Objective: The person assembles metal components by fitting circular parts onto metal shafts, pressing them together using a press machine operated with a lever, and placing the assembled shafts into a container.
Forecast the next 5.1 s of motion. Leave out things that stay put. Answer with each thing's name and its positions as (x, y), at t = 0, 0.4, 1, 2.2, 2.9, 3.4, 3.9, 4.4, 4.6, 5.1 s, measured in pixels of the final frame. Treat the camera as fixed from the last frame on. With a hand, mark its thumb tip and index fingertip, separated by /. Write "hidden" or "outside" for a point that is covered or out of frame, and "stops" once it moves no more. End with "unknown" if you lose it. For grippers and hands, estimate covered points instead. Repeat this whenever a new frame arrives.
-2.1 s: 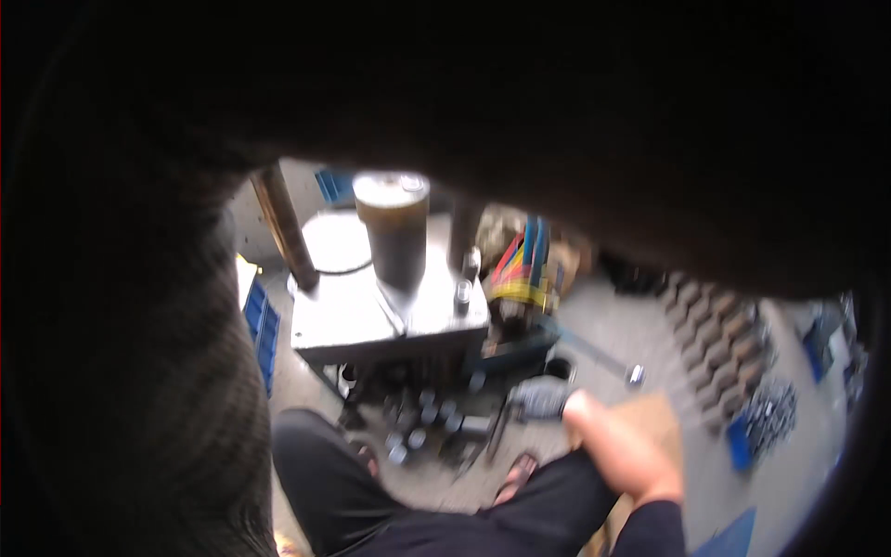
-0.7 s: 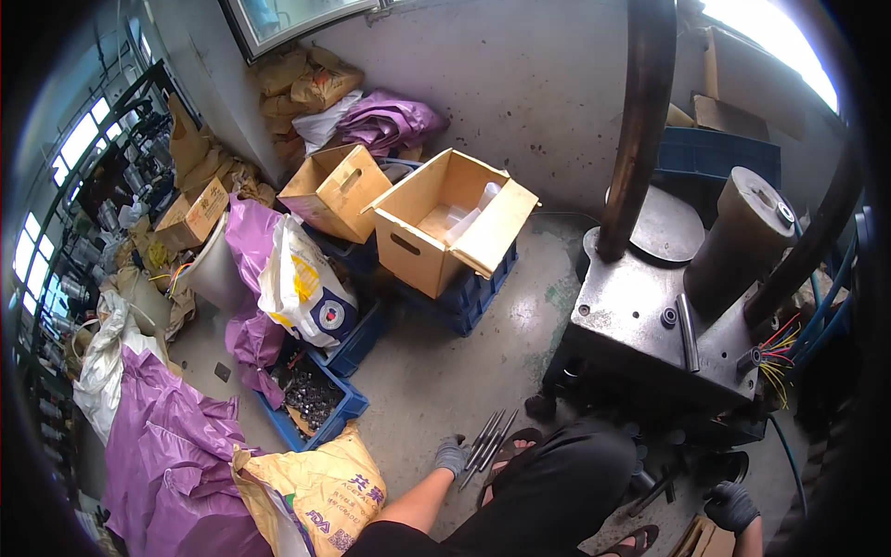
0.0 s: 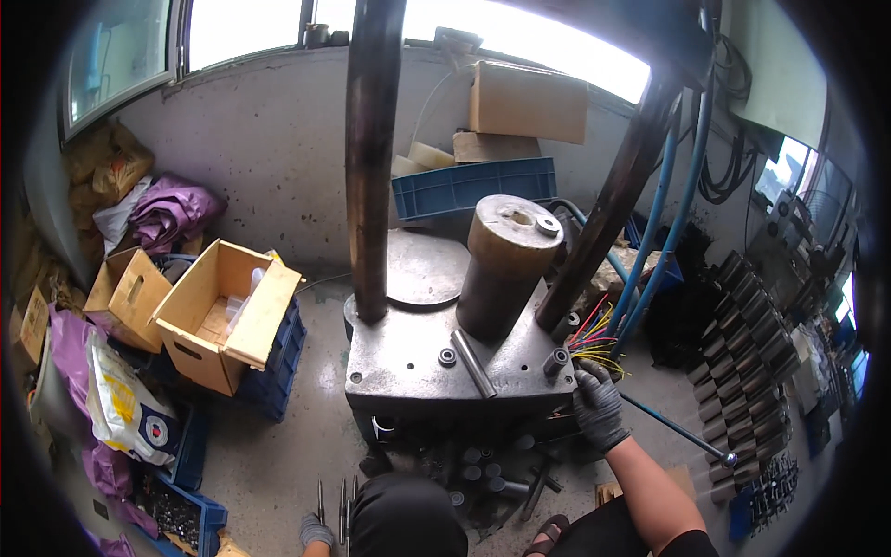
stepped metal shaft: hidden hidden (419, 349) (629, 473) outside outside outside outside outside outside
metal ball bearing: (560, 356) (570, 361) (588, 355) hidden hidden hidden hidden hidden hidden hidden
left hand: (330, 520)/(320, 514) (329, 492)/(324, 488) (416, 373)/(434, 364) (526, 486)/(525, 468) (471, 499)/(475, 485) (442, 480)/(438, 470) (432, 486)/(432, 491) (424, 477)/(422, 482) (415, 475)/(413, 475) (418, 475)/(416, 474)
right hand: (588, 393)/(584, 375) (563, 376)/(568, 354) (575, 363)/(576, 349) (622, 471)/(619, 473) outside outside outside outside outside outside

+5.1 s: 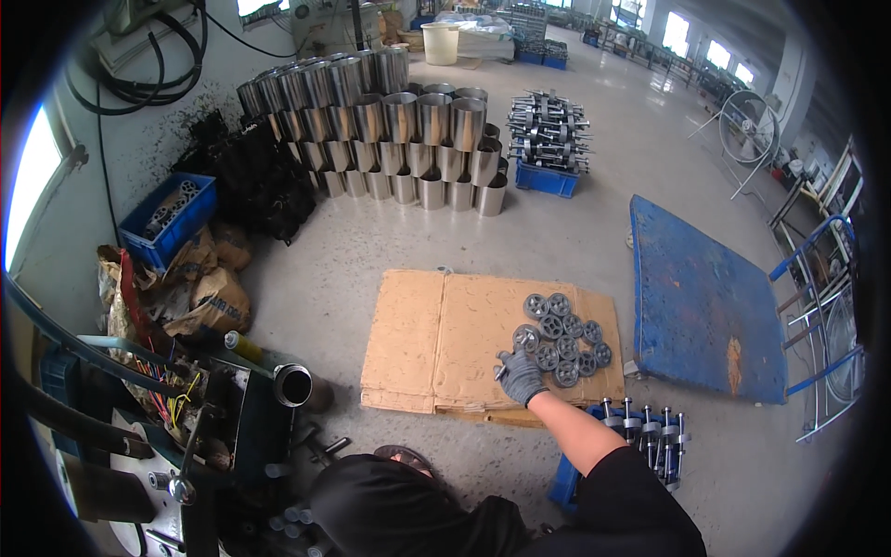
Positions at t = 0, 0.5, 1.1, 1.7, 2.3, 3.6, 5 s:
stepped metal shaft: (507, 366) (545, 328) (531, 370) (531, 375) (373, 383) outside (244, 531)
long metal sleeve tube: (164, 540) (164, 540) (164, 540) (164, 540) (164, 540) (164, 540) (180, 521)
metal ball bearing: hidden hidden hidden hidden (373, 383) outside (229, 530)
gray metal gear wheel: (526, 337) (526, 337) (526, 337) (534, 343) (374, 398) outside outside
left hand: outside outside outside outside (313, 545)/(304, 529) (207, 550)/(209, 527) (256, 524)/(265, 514)
right hand: (512, 357)/(512, 350) (530, 321)/(539, 316) (528, 371)/(532, 365) (535, 370)/(533, 362) (372, 404)/(376, 392) outside/(208, 533) (233, 521)/(212, 526)

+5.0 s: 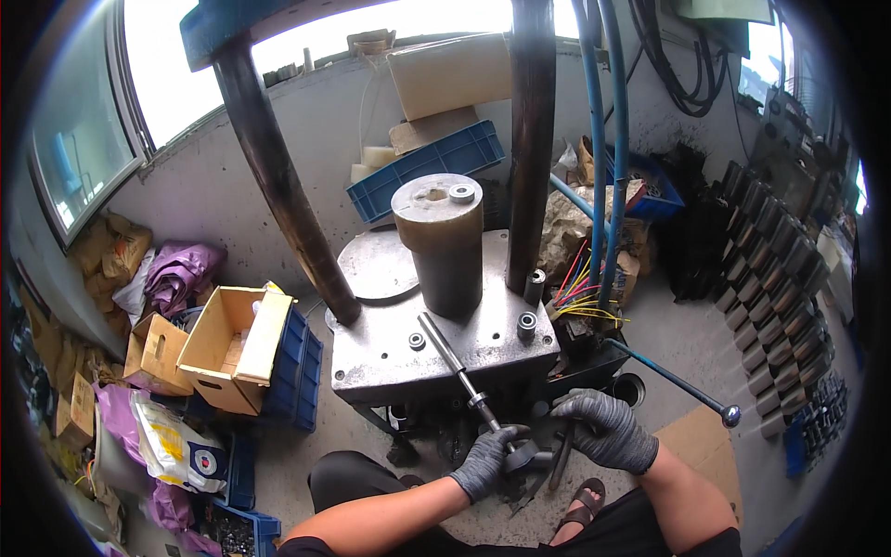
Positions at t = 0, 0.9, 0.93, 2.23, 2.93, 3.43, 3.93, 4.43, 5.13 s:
stepped metal shaft: (489, 416) (406, 211) (389, 201) (434, 165) stops
long metal sleeve tube: (440, 343) (339, 169) (329, 154) (422, 110) (437, 103) (432, 102) (428, 100) (433, 105) (433, 109)
metal ball bearing: (477, 401) (394, 198) (376, 184) (432, 150) (439, 147) stops
gray metal gear wheel: (519, 454) (439, 231) (413, 214) (447, 190) stops
blue press lever with ball knob: (672, 379) (672, 379) (672, 379) (655, 371) (646, 401) (648, 401) (647, 400) (648, 397) (654, 385)
left hand: (516, 428)/(528, 431) (439, 215)/(437, 200) (432, 202)/(429, 190) (453, 165)/(445, 158) (445, 172)/(424, 123) stops
right hand: (575, 428)/(560, 413) (552, 467)/(549, 457) (551, 466)/(549, 457) (660, 437)/(661, 415) (635, 478)/(652, 472) (641, 473)/(651, 468) (643, 470)/(656, 466) (648, 467)/(660, 461) (669, 443)/(672, 428)

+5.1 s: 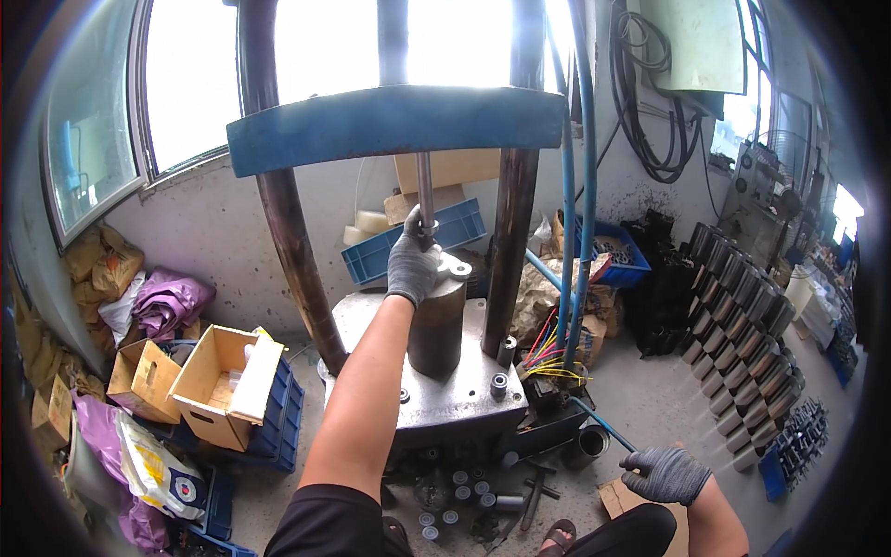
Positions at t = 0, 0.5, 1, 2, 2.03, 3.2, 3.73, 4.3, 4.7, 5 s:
long metal sleeve tube: (425, 187) (425, 183) (426, 185) (424, 192) (424, 191) (423, 192) (429, 198) stops
blue press lever with ball knob: (610, 430) (623, 373) (608, 439) stops
left hand: (432, 249)/(422, 207) (434, 247)/(424, 209) (433, 245)/(425, 211) (434, 244)/(430, 223) (434, 244)/(430, 223) (416, 226)/(425, 224) (420, 234)/(432, 230) stops
right hand: (625, 477)/(628, 465) (641, 321)/(642, 298) (623, 508)/(625, 501) (631, 494)/(634, 488) (633, 484)/(635, 477) (622, 491)/(625, 483) (621, 505)/(631, 502) (624, 492)/(629, 490) stops

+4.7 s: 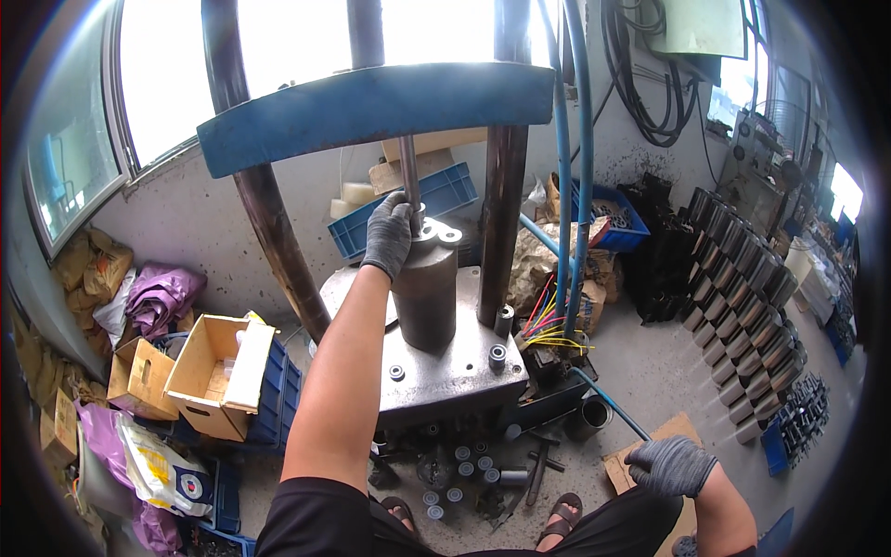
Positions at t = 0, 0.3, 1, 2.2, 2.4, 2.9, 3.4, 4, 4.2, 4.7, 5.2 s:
small metal bearing ring: (397, 372) (397, 372) (397, 372) (397, 372) (397, 372) hidden hidden (500, 425) (521, 412) (517, 405) (489, 342)
blue press lever with ball knob: (614, 407) (615, 406) (614, 396) (622, 331) (623, 331) (628, 340) (639, 400) stops
left hand: (406, 206)/(419, 200) (408, 206)/(420, 200) (407, 205)/(420, 200) (395, 196)/(402, 191) (368, 232)/(366, 218) (412, 389)/(399, 372) (426, 403)/(428, 388) (493, 409)/(495, 386) (429, 286)/(425, 271) (425, 215)/(411, 204) (420, 219)/(408, 204)
right hand: (635, 474)/(634, 464) (636, 473)/(634, 463) (645, 444)/(643, 430) (635, 253)/(637, 246) (634, 255)/(635, 249) (646, 270)/(650, 264) (579, 475)/(569, 462) (497, 443)/(505, 417) (517, 430)/(526, 409) (512, 422)/(518, 402) (453, 265)/(454, 251)

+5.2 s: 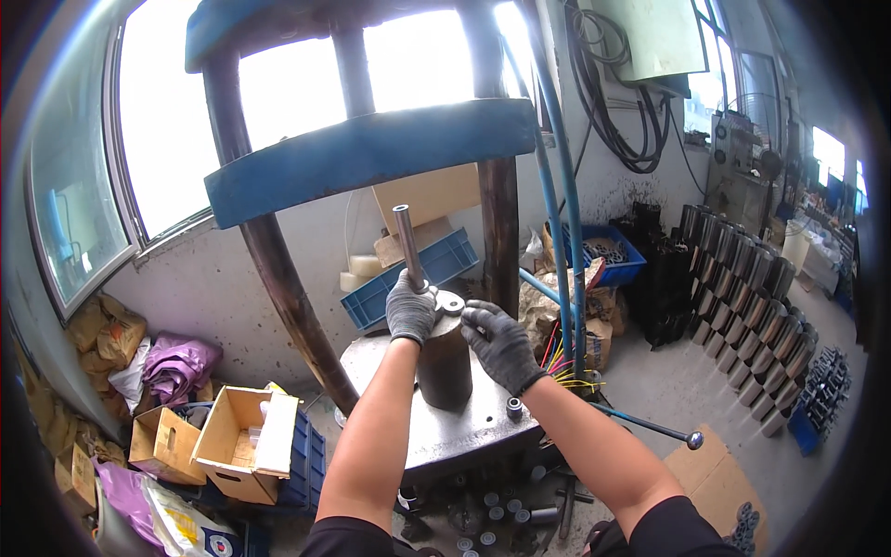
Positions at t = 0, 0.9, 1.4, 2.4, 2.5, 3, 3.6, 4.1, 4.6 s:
stepped metal shaft: (420, 290) (393, 294) (401, 286) (415, 272) (421, 271) (426, 253) stops
long metal sleeve tube: (409, 242) (338, 291) (345, 277) (373, 233) (382, 227) (408, 196) (413, 196) (412, 198) (424, 194)
metal ball bearing: (420, 283) (386, 294) (392, 284) (408, 263) (413, 260) (425, 243) (427, 241) (421, 244) (430, 241)
gray metal gear wheel: (426, 301) (416, 294) (420, 289) (427, 277) (431, 274) (436, 264) (437, 263) (432, 267) (439, 265)
small metal bearing ring: (508, 392) (451, 300) (452, 302) stops
blue press lever with ball knob: (645, 423) (645, 423) (645, 423) (630, 381) (629, 371) (628, 373) (635, 410) (621, 416) (628, 418)
left hand: (430, 289)/(417, 276) (399, 280)/(373, 268) (409, 275)/(390, 274) (420, 264)/(407, 259) (424, 262)/(412, 255) (431, 247)/(423, 239) (439, 246)/(430, 238) stops
right hand: (466, 330)/(465, 317) (445, 307)/(451, 288) (449, 310)/(454, 290) (640, 332)/(645, 327) (630, 311)/(636, 305) (627, 313)/(634, 309) (650, 428)/(654, 406) (633, 464)/(640, 452) (637, 466)/(645, 453)

